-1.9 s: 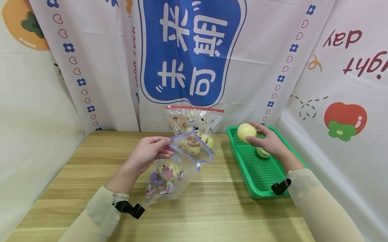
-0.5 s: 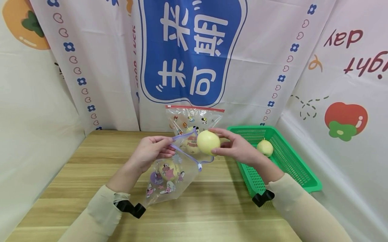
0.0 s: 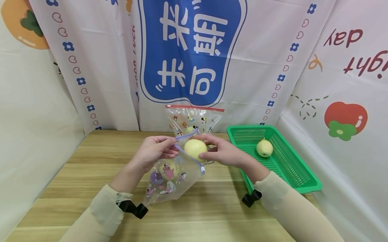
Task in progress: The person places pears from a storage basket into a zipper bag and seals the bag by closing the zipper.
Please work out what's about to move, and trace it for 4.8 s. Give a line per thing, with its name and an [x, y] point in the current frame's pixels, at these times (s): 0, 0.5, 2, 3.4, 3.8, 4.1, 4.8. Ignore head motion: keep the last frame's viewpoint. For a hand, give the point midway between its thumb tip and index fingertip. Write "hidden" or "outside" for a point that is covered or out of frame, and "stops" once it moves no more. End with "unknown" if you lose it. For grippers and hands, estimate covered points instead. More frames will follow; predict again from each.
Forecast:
yellow pear: [195, 150] [186, 165] [172, 182] stops
yellow pear: [264, 149] [264, 149] [264, 149] [264, 149] [261, 148] [262, 148] [262, 138]
right hand: [190, 146] [177, 159] [204, 144] [253, 136] [253, 143] [255, 143] [257, 133]

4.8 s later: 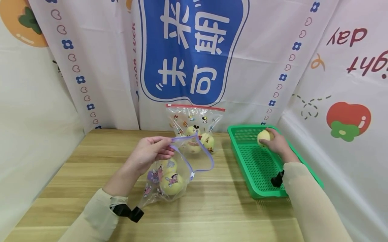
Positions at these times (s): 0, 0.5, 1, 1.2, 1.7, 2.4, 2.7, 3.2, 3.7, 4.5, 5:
yellow pear: [265, 138] [262, 131] [253, 126] [246, 125] [229, 129] [209, 147] [205, 153] [193, 160] [182, 166] hidden hidden
right hand: [258, 133] [256, 126] [246, 121] [240, 120] [222, 126] [204, 146] [199, 149] [186, 154] [171, 157] [183, 151] [193, 162]

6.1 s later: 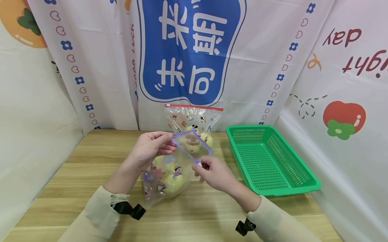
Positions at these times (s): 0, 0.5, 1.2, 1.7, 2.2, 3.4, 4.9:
clear printed bag with purple zipper: [175, 167] [182, 162] [198, 157] [196, 161] [197, 160] [193, 159] [193, 162]
left hand: [169, 137] [172, 133] [191, 149] [175, 139] [182, 136] [154, 137] [214, 135]
right hand: [188, 170] [199, 149] [209, 133] [211, 139] [213, 141] [226, 139] [222, 139]

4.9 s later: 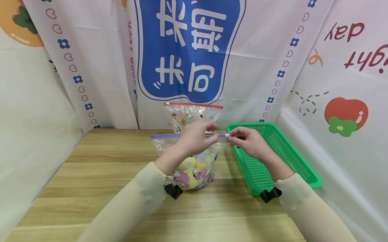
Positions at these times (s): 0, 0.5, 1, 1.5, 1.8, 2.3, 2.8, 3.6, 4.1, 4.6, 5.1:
clear printed bag with purple zipper: [193, 161] [195, 162] [194, 162] [192, 161] [191, 161] [190, 161] [190, 161] [190, 161] [190, 160] [192, 152] [193, 146]
left hand: [213, 133] [223, 137] [221, 138] [212, 137] [204, 137] [188, 137] [166, 137] [150, 138] [150, 143] [156, 130] [159, 125]
right hand: [222, 138] [222, 138] [221, 139] [221, 138] [221, 138] [221, 139] [221, 139] [221, 139] [222, 142] [220, 132] [217, 126]

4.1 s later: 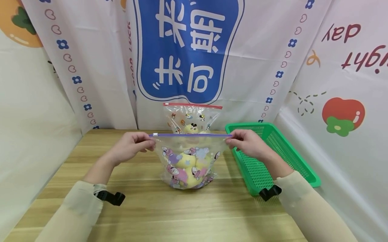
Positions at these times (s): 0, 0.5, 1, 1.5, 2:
clear printed bag with purple zipper: [190, 160] [191, 152] [192, 146] [192, 149] [191, 153]
left hand: [149, 143] [155, 130] [158, 125] [159, 128] [158, 131]
right hand: [221, 142] [219, 132] [216, 126] [217, 128] [217, 132]

